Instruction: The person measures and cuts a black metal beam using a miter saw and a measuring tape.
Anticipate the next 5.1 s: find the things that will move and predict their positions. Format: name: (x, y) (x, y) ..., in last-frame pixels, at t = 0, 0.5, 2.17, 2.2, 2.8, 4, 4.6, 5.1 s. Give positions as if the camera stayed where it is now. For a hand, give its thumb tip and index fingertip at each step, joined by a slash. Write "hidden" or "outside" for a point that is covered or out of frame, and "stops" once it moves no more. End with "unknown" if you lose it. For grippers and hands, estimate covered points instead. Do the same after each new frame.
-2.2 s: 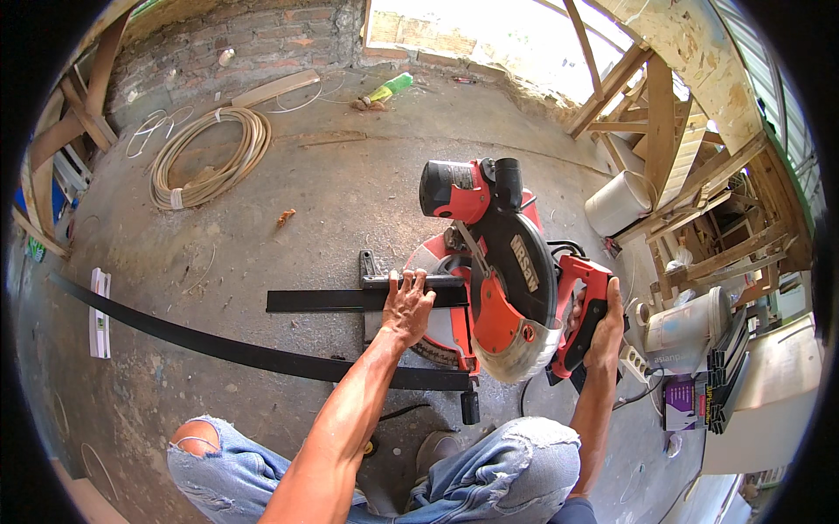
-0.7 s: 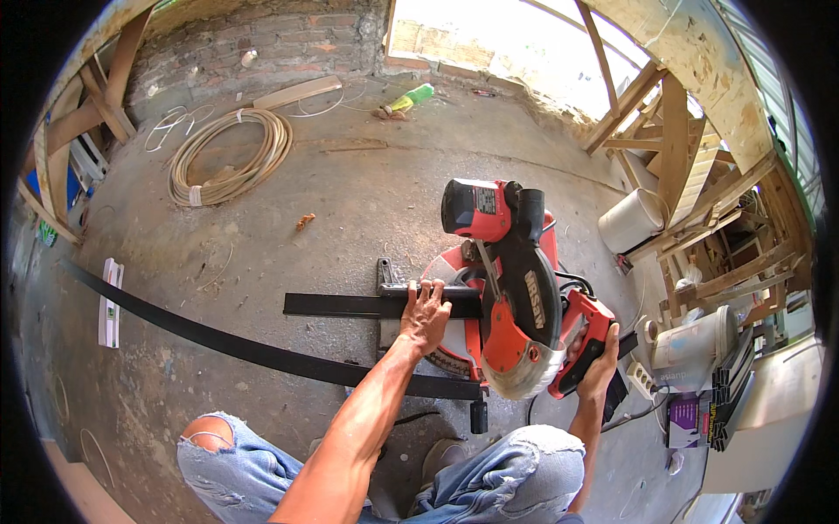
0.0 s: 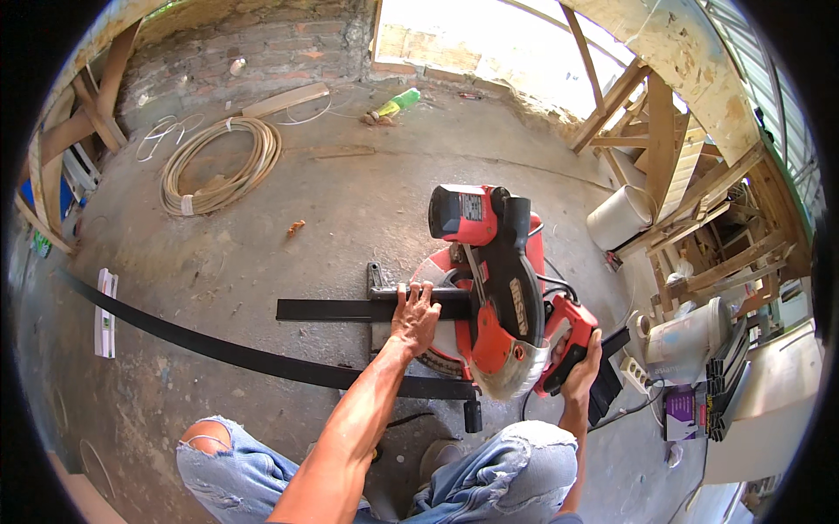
red and black miter saw: (501, 296) (505, 289) (507, 245) stops
short black metal beam: (372, 310) (369, 310) (373, 307) (373, 306) (316, 194) (260, 214) (213, 219) (212, 234)
black and yellow tape measure: (376, 453) hidden (361, 452) (359, 451) (408, 430) (345, 227) (471, 366) (439, 351)
left hand: (427, 320)/(431, 310) (426, 319)/(429, 311) (312, 297)/(287, 324) (313, 296)/(293, 322) (310, 183)/(301, 183) (302, 189)/(299, 199) (167, 176)/(232, 183) (148, 195)/(224, 187)
right hand: (604, 330)/(569, 331) (608, 309)/(574, 318) (391, 464)/(367, 449) (386, 466)/(361, 452) (417, 453)/(402, 419) (326, 259)/(355, 178) (469, 360)/(461, 347) (435, 346)/(426, 334)

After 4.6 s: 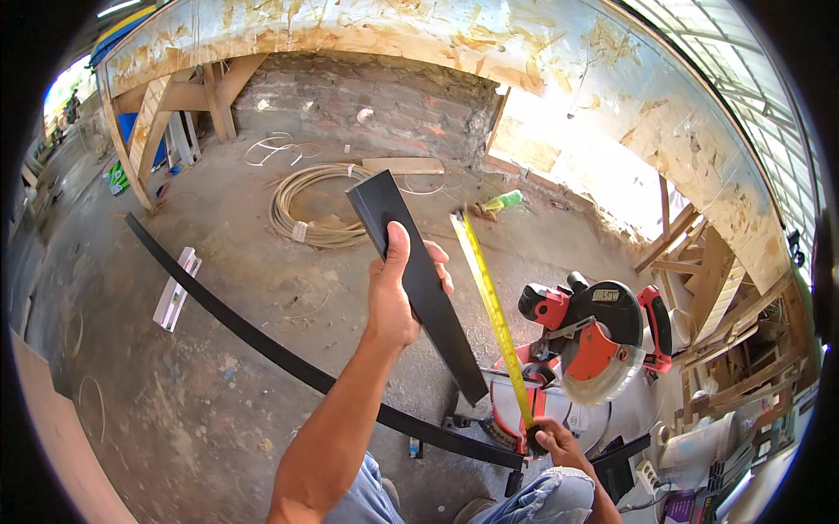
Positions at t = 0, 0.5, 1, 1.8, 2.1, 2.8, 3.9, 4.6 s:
short black metal beam: (419, 282) (423, 294) (397, 305) (381, 303) (384, 302) (383, 299) (438, 362) (616, 415)
black and yellow tape measure: (539, 439) (526, 421) (566, 399) (569, 398) (569, 399) (568, 403) hidden hidden
left hand: (390, 230)/(437, 259) (365, 236)/(439, 263) (276, 210)/(320, 223) (258, 206)/(301, 216) (262, 206)/(302, 217) (267, 209)/(308, 217) (409, 226)/(436, 263) (559, 381)/(563, 354)
right hand: (538, 434)/(532, 424) (523, 417)/(516, 408) (554, 406)/(561, 383) (558, 409)/(571, 384) (558, 410)/(571, 383) (559, 413)/(572, 387) (462, 493)/(470, 493) (552, 465)/(574, 459)

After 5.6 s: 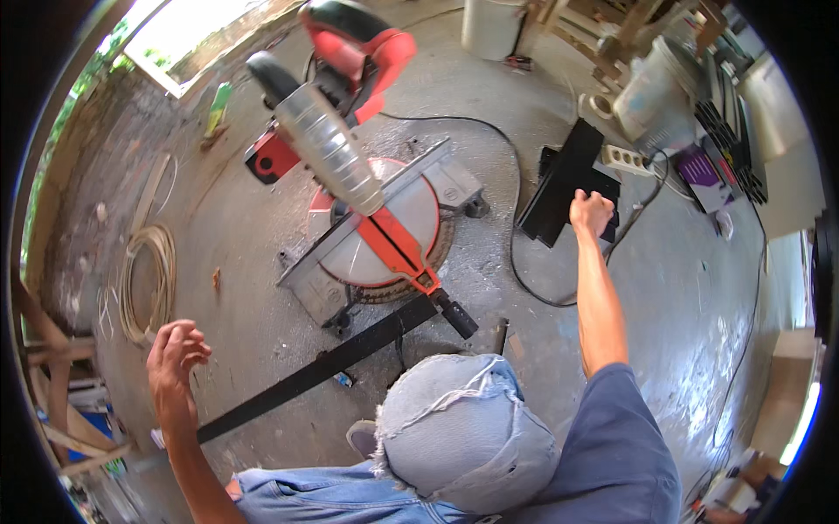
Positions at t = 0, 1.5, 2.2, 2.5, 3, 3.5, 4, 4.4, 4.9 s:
long black metal beam: (315, 373) (334, 282) (332, 257) (331, 257) (327, 260) (325, 262) (339, 254) stops
black and yellow tape measure: hidden (404, 383) hidden hidden hidden hidden (337, 343) (324, 343) (281, 349)
left hand: (177, 329)/(191, 325) (287, 349)/(264, 326) (321, 299)/(302, 273) (320, 295)/(287, 272) (321, 293)/(279, 264) (323, 324)/(312, 285) (350, 358)/(340, 338) (343, 355)/(325, 317) (299, 354)/(294, 343)
right hand: (582, 193)/(593, 193) (446, 218)/(444, 172) (461, 172)/(461, 139) (459, 173)/(462, 142) (455, 227)/(454, 197) (414, 399)/(394, 375) (339, 377)/(340, 334) (342, 358)/(336, 327) (429, 247)/(431, 242)

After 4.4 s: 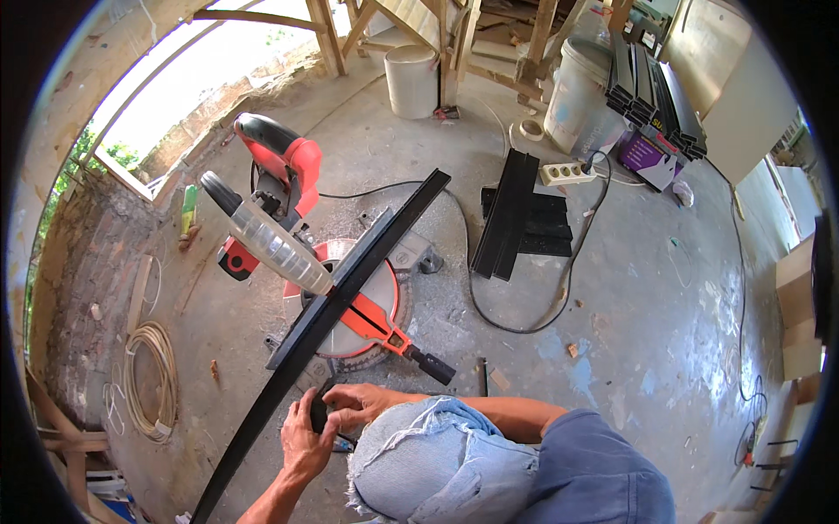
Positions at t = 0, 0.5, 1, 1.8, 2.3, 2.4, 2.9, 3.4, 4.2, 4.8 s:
black and yellow tape measure: (319, 414) (282, 427) (289, 424) (265, 437) stops
black marker pen: (482, 376) (482, 376) (482, 376) (482, 376) (482, 376) (482, 376) (482, 376) (486, 376) (349, 283) (440, 245)
left hand: (336, 421)/(313, 390) (298, 427)/(292, 418) (295, 417)/(293, 417) (271, 431)/(270, 432) (271, 430)/(270, 432) (271, 429)/(270, 431) (268, 428)/(268, 431) (267, 426)/(267, 429) (267, 428)/(267, 430) (268, 435)/(270, 434)
right hand: (333, 423)/(325, 397) (390, 310)/(391, 305) (417, 260)/(416, 269) (413, 235)/(418, 243) (416, 238)/(422, 246) (412, 267)/(415, 270) (457, 388)/(458, 381) (487, 392)/(502, 390) (345, 295)/(343, 298) (436, 237)/(423, 243)

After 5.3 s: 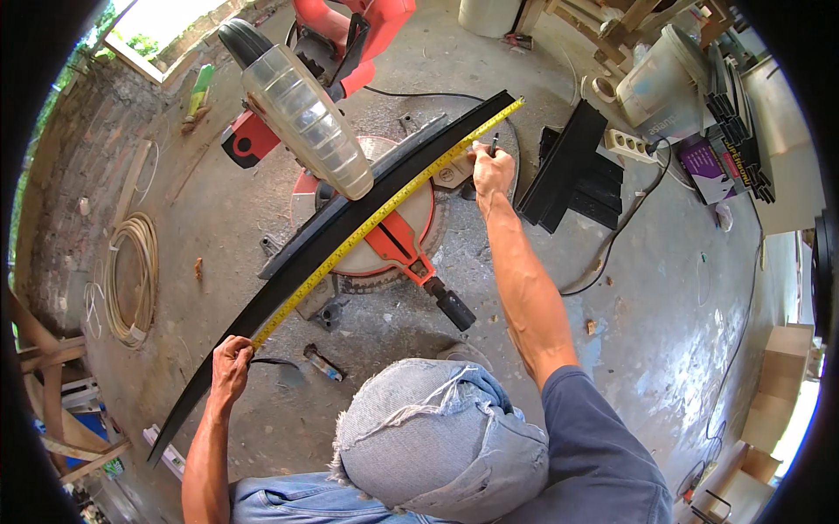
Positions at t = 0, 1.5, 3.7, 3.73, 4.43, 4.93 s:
black and yellow tape measure: (240, 350) (238, 348) (238, 347) (237, 346) (308, 387) (374, 358)
black marker pen: (493, 145) (376, 199) (375, 201) (375, 199) (519, 312) (487, 328)
left hand: (248, 350)/(249, 348) (247, 343)/(248, 344) (246, 345)/(247, 344) (246, 344)/(246, 344) (323, 386)/(326, 381) (396, 373)/(388, 345)
right hand: (477, 140)/(472, 151) (362, 206)/(364, 212) (360, 210)/(363, 211) (360, 210)/(363, 211) (510, 310)/(507, 323) (474, 266)/(487, 266)

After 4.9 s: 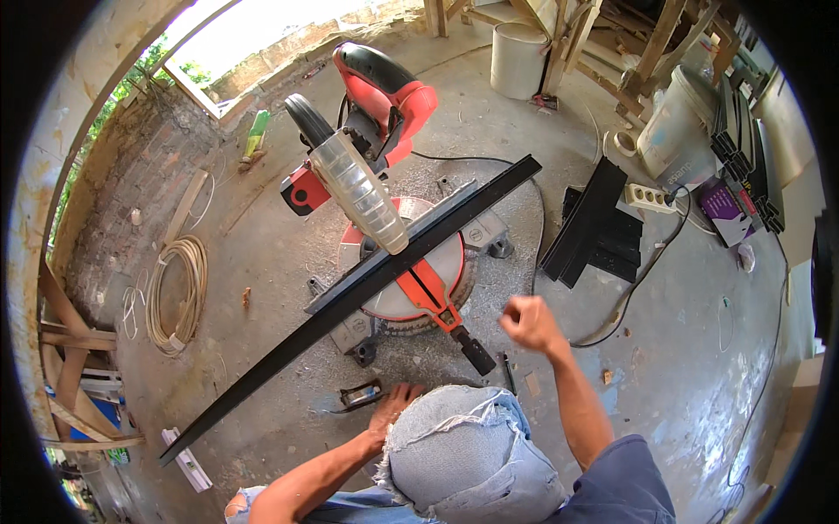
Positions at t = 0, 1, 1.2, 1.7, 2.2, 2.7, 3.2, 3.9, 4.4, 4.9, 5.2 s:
red and black miter saw: (367, 194) (367, 194) (367, 194) (367, 194) (367, 194) (367, 194) (387, 215) (412, 234) stops
long black metal beam: (349, 296) (356, 288) (360, 285) (358, 285) (358, 284) (375, 274) (305, 335) (434, 221) stops
left hand: (419, 412)/(414, 387) (314, 350)/(301, 321) (317, 347)/(304, 319) (317, 346)/(304, 319) (318, 346)/(304, 318) (372, 307)/(367, 281) (363, 309)/(363, 287) (349, 306)/(344, 284) stops
right hand: (497, 318)/(509, 319) (485, 196)/(488, 209) (490, 193)/(493, 204) (490, 192)/(493, 204) (489, 192)/(494, 206) (359, 34)/(382, 50) (435, 177)/(434, 149) (467, 261)/(464, 207) stops

